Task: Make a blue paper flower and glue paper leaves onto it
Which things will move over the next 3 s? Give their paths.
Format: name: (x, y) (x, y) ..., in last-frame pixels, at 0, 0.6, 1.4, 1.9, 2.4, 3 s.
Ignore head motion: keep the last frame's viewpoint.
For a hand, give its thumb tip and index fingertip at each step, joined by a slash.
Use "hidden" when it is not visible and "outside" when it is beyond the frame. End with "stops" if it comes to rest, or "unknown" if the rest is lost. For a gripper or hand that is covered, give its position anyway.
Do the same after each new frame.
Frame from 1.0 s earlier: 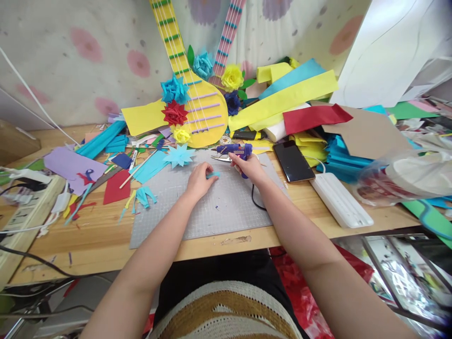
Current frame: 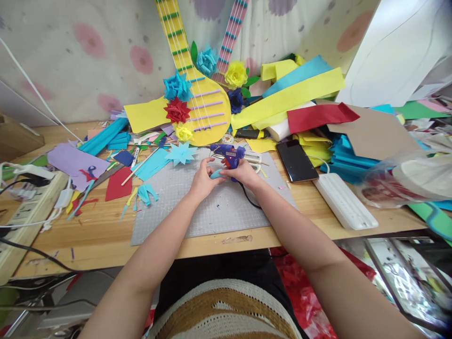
blue hot glue gun: (231, 153) (232, 152) (234, 152) (239, 148) (236, 159) (233, 162)
small blue paper leaf: (215, 174) (218, 172) (217, 170) (213, 171) (208, 169) (207, 170)
left hand: (225, 179)/(214, 160) (222, 172)/(213, 166) (217, 170)/(212, 166) (211, 173)/(209, 165) (208, 169)/(204, 170) (207, 169)/(204, 171)
right hand: (220, 172)/(224, 164) (220, 169)/(228, 166) (222, 167)/(230, 165) (228, 159)/(233, 159) (232, 168)/(232, 163) (228, 171)/(228, 164)

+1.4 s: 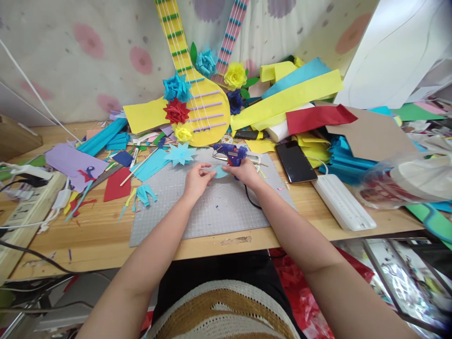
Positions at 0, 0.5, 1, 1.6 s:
blue hot glue gun: (233, 153) (238, 149) (235, 160) (232, 163)
small blue paper leaf: (216, 171) (212, 172) (207, 170) (206, 171)
left hand: (216, 171)/(211, 167) (210, 174)/(209, 166) (207, 170)/(203, 170) (207, 170)/(204, 172)
right hand: (222, 168)/(229, 166) (227, 160)/(232, 160) (231, 169)/(231, 164) (227, 172)/(227, 165)

